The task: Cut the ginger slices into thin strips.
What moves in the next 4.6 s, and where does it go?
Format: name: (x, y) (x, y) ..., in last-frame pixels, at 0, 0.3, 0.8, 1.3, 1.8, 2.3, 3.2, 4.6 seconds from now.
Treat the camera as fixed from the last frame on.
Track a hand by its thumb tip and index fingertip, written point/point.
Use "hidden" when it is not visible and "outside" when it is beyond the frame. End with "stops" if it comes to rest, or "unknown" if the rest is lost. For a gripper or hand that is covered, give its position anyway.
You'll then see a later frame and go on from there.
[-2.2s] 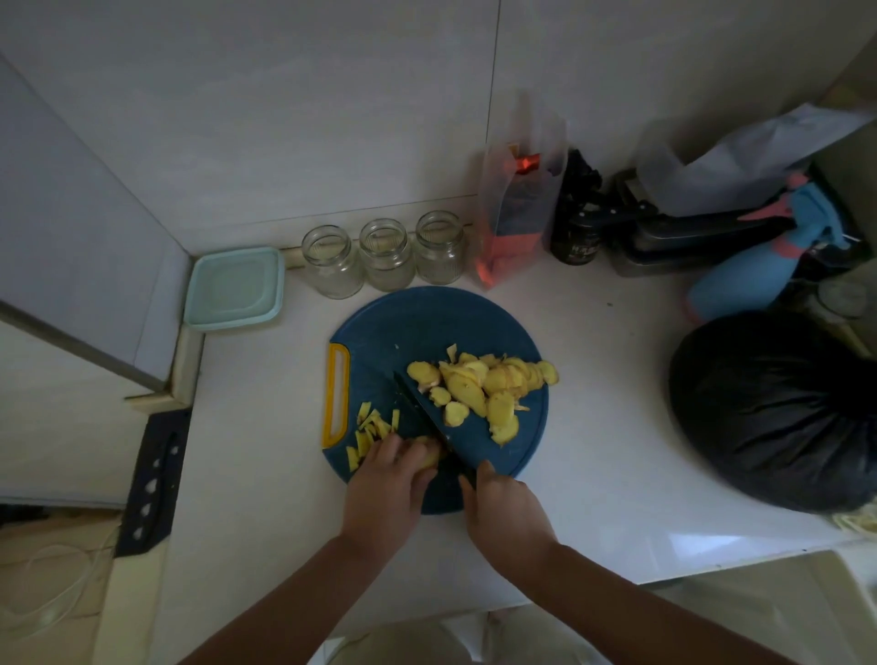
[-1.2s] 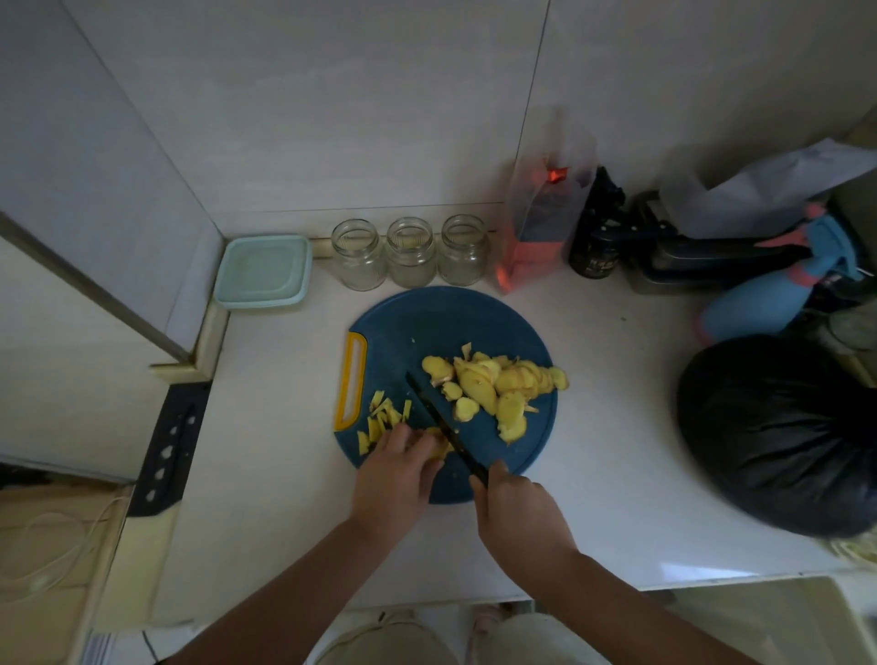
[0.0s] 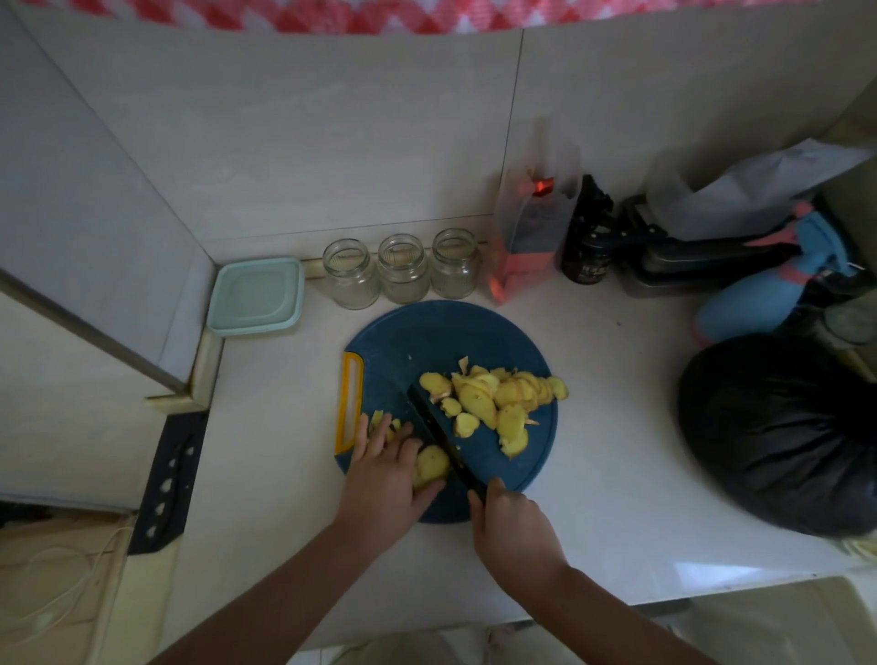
black kitchen knife: (451, 451) (449, 453) (447, 450) (434, 435) (463, 451) (452, 456) (443, 449) (446, 442)
small pile of ginger strips: (382, 426) (379, 432) (373, 442) stops
left hand: (441, 480)/(414, 457) (439, 480)/(402, 458) (437, 481)/(437, 476) (437, 481)/(444, 462) (438, 479)/(440, 460) (439, 479)/(442, 464) (435, 478)/(439, 467) (432, 486)/(438, 470)
right hand: (470, 482)/(481, 493) (470, 482)/(482, 491) (466, 484)/(476, 492) (455, 462)/(465, 471) (481, 479)/(494, 499) (469, 487)/(481, 504) (463, 488)/(473, 494) (458, 471)/(467, 486)

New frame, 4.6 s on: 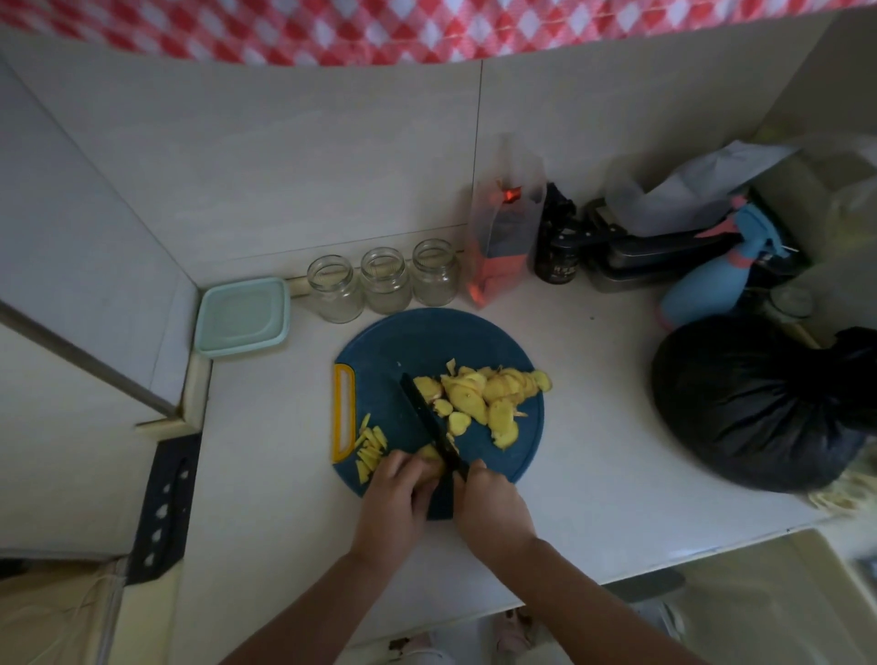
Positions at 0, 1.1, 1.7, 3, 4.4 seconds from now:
black kitchen knife: (441, 440) (447, 456) (443, 470) (430, 446) (437, 463)
right hand: (455, 466)/(465, 481) (468, 487)/(481, 496) (462, 504)/(476, 515) (457, 479)/(458, 480) (454, 486)/(463, 497)

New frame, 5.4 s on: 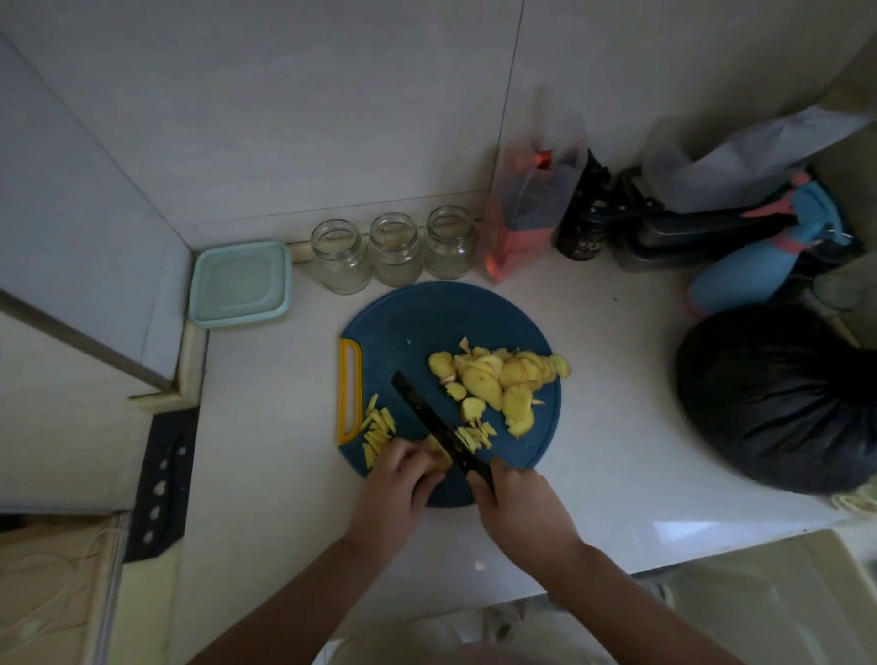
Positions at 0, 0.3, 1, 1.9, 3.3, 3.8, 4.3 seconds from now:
black kitchen knife: (448, 439) (444, 443) (439, 442) (447, 429) (437, 450) (427, 430) (439, 445)
left hand: (441, 470)/(441, 459) (440, 471)/(436, 462) (437, 470)/(435, 458) (435, 472)/(435, 461) (431, 475)/(428, 472) stops
right hand: (470, 468)/(483, 486) (470, 473)/(484, 493) (463, 473)/(473, 487) (462, 461)/(475, 476) (458, 482)/(468, 495) (441, 460)/(455, 473) (455, 478)/(468, 499)

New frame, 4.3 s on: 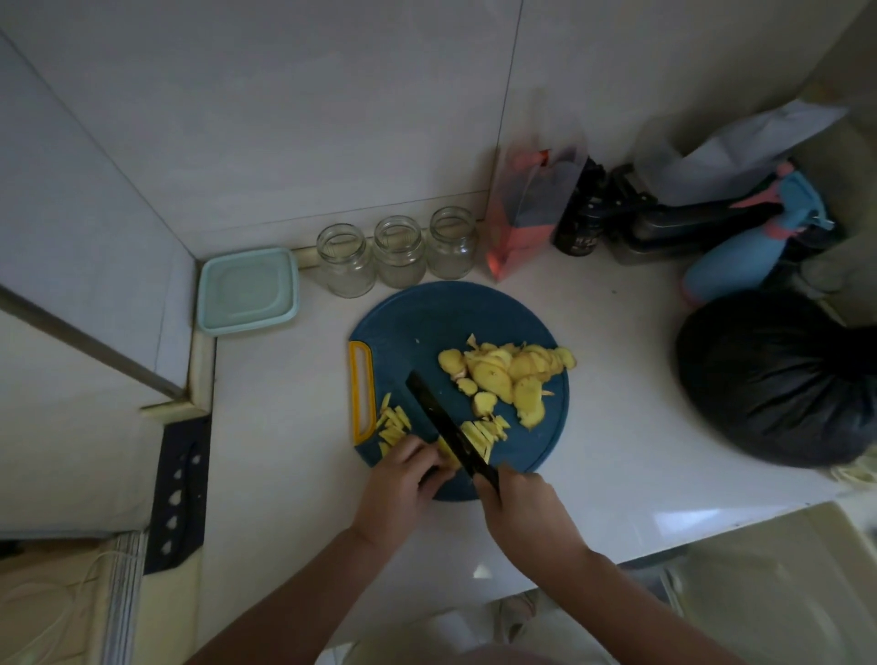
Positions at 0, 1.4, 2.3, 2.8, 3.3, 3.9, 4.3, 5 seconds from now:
black kitchen knife: (456, 439) (449, 422) (452, 449) (446, 446) (456, 434) (449, 447) (447, 451) (466, 438)
right hand: (474, 470)/(488, 490) (468, 454)/(478, 473) (473, 481)/(487, 493) (469, 475)/(480, 494) (477, 467)/(487, 493) (474, 476)/(489, 503) (467, 482)/(477, 498) (484, 475)/(495, 505)

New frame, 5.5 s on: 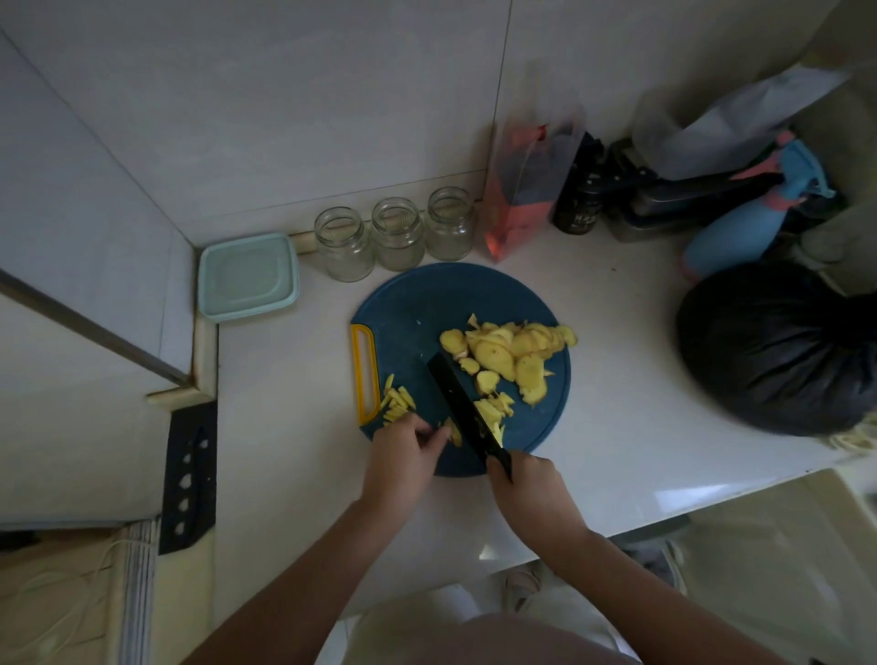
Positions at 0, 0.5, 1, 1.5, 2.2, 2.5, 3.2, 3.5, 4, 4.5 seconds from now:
black kitchen knife: (471, 420) (471, 424) (470, 427) (464, 430) (448, 411) (469, 407) (558, 378) (544, 384) (531, 381) (524, 384)
stack of ginger slices / strips: (454, 432) (457, 435) (457, 435) (455, 440) (488, 416) (488, 416) (452, 405) (438, 400) (417, 393) hidden
left hand: (447, 426)/(435, 439) (445, 430)/(437, 448) (455, 432)/(439, 453) (457, 430)/(441, 452) (451, 434)/(440, 451) (455, 427)/(440, 449) (528, 434)/(514, 396) (495, 423)/(491, 422) (482, 415)/(492, 391) (464, 416)/(460, 415)
right hand: (490, 455)/(502, 485) (489, 457)/(502, 489) (491, 459)/(504, 483) (482, 460)/(492, 480) (466, 442)/(477, 456) (483, 444)/(492, 466) (571, 404)/(576, 434) (558, 413)/(565, 439) (546, 408)/(552, 434) (543, 412)/(556, 436)

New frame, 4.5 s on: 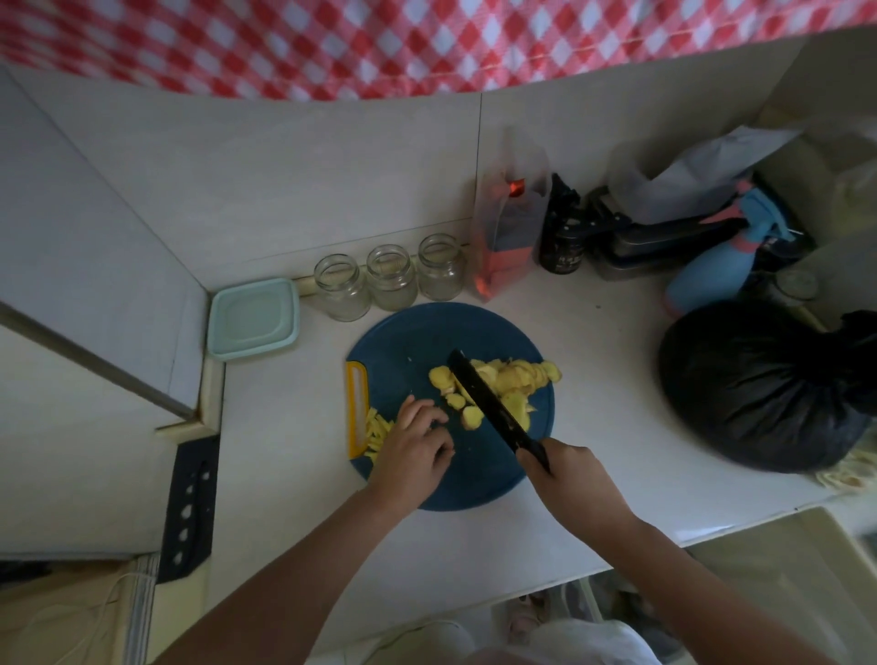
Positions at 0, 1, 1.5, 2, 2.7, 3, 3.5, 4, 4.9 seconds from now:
black kitchen knife: (503, 420) (487, 432) (544, 397) (551, 363) (550, 358) (552, 366) (553, 368) (551, 376) (500, 459)
bunch of broad ginger slices: (478, 380) (478, 380) (478, 380) (482, 387) (478, 388) (478, 393) (479, 389) (479, 395) (397, 381)
left hand: (450, 450)/(445, 449) (436, 450)/(432, 405) (422, 407)/(414, 395) (480, 405)/(491, 378) (480, 385)/(474, 372) (471, 411)/(475, 390) (483, 392)/(487, 360) (477, 404)/(477, 390) (399, 380)/(395, 375)
right hand: (521, 447)/(534, 470) (524, 438)/(506, 434) (570, 415)/(585, 424) (563, 391)/(572, 410) (559, 386)/(567, 406) (562, 397)/(570, 417) (561, 399)/(568, 417) (562, 405)/(565, 424) (516, 478)/(537, 503)

